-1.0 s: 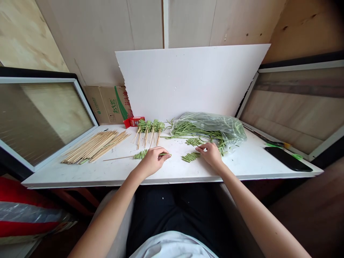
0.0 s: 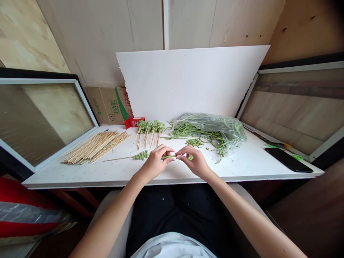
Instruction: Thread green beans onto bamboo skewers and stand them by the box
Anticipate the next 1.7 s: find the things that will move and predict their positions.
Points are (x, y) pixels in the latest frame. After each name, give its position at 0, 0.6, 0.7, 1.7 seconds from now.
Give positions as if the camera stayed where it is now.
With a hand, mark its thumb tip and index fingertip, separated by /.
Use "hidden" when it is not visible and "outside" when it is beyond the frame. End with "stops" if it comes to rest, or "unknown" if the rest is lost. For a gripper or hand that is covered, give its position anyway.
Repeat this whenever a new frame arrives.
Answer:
left hand: (174, 158)/(175, 152) (176, 158)/(177, 160) (176, 159)/(176, 165) (169, 153)/(175, 150)
right hand: (176, 156)/(175, 155) (177, 157)/(177, 158) (176, 159)/(177, 161) (197, 148)/(198, 151)

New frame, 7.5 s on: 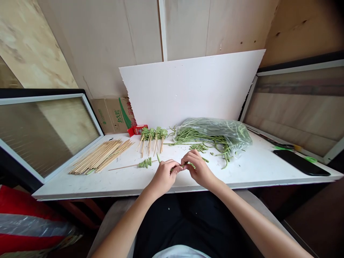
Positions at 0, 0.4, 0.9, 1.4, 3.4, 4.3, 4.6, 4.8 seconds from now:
long green bean: (171, 168) (173, 166) (168, 166) (172, 164) (178, 161) (176, 164) (177, 168) (175, 170)
left hand: (182, 166)/(182, 172) (181, 168)/(181, 176) (174, 161)/(177, 167) (175, 164)/(178, 156) (206, 177)/(208, 170) (179, 163)/(180, 165) (177, 168)/(180, 174) (176, 169)/(177, 176)
right hand: (185, 162)/(182, 167) (182, 165)/(182, 170) (202, 150)/(204, 152) (192, 154)/(190, 153) (186, 158)/(185, 159) (182, 164)/(182, 164) (185, 166)/(180, 169) (182, 168)/(179, 172)

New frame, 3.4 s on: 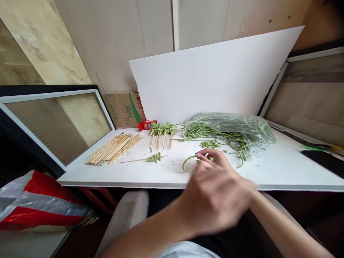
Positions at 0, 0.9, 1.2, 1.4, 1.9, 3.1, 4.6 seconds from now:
long green bean: (189, 158) (186, 161) (188, 165) (186, 168) (179, 165) (187, 164) (183, 170)
left hand: (222, 177)/(224, 169) (191, 161)/(191, 162) (188, 165)/(191, 171) (186, 166)/(188, 174) (187, 162)/(189, 166) (191, 167)/(190, 164) (188, 162)/(187, 166)
right hand: (198, 155)/(197, 156) (194, 161)/(193, 161) (197, 164)/(192, 166) (194, 165)/(190, 170) (219, 150)/(222, 157) (192, 164)/(191, 162) (216, 148)/(218, 150)

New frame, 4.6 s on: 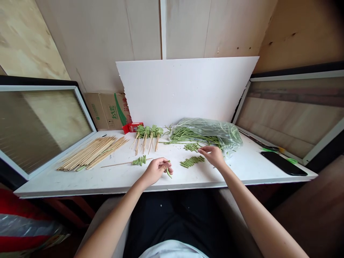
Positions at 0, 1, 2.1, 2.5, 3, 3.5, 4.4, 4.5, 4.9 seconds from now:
long green bean: (167, 171) (167, 171) (166, 164) (170, 168) (169, 169) (162, 163) (170, 161) (170, 162) (171, 164)
left hand: (172, 163)/(171, 167) (173, 163)/(171, 167) (175, 166)/(170, 165) (173, 169)/(173, 172) (171, 168)/(173, 175) (169, 162)/(169, 165) (167, 158)/(168, 159) (169, 159)/(169, 160) (171, 166)/(174, 165)
right hand: (197, 150)/(199, 152) (197, 149)/(198, 156) (176, 164)/(175, 166) (176, 165)/(174, 168) (173, 165)/(175, 169) (187, 153)/(188, 155) (172, 164)/(172, 161) (172, 164)/(173, 163) (175, 163)/(171, 165)

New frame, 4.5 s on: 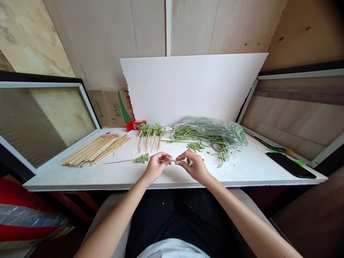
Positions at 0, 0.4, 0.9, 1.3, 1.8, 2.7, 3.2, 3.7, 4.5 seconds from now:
bamboo skewer threaded with green bean pieces: (134, 160) (134, 160) (134, 160) (134, 160) (134, 160) (135, 159) (131, 160) (129, 160) (150, 156)
long green bean: (174, 161) (174, 163) (174, 167) (170, 167) (169, 165) (174, 162) hidden hidden hidden
short green bean piece: hidden hidden (179, 167) (187, 155) hidden hidden hidden (169, 165) (169, 165)
left hand: (172, 158)/(172, 158) (174, 164)/(177, 164) (172, 168)/(176, 175) (174, 166)/(177, 170) (175, 166)/(175, 165) (141, 158)/(141, 155) (125, 162)/(125, 160) (123, 161)/(124, 162) (141, 157)/(142, 160)
right hand: (176, 163)/(176, 161) (178, 161)/(175, 163) (176, 165)/(176, 168) (184, 156)/(184, 156) (184, 158)/(184, 156) (176, 164)/(176, 165) (148, 165)/(151, 167) (145, 161)/(146, 163) (170, 155)/(170, 155)

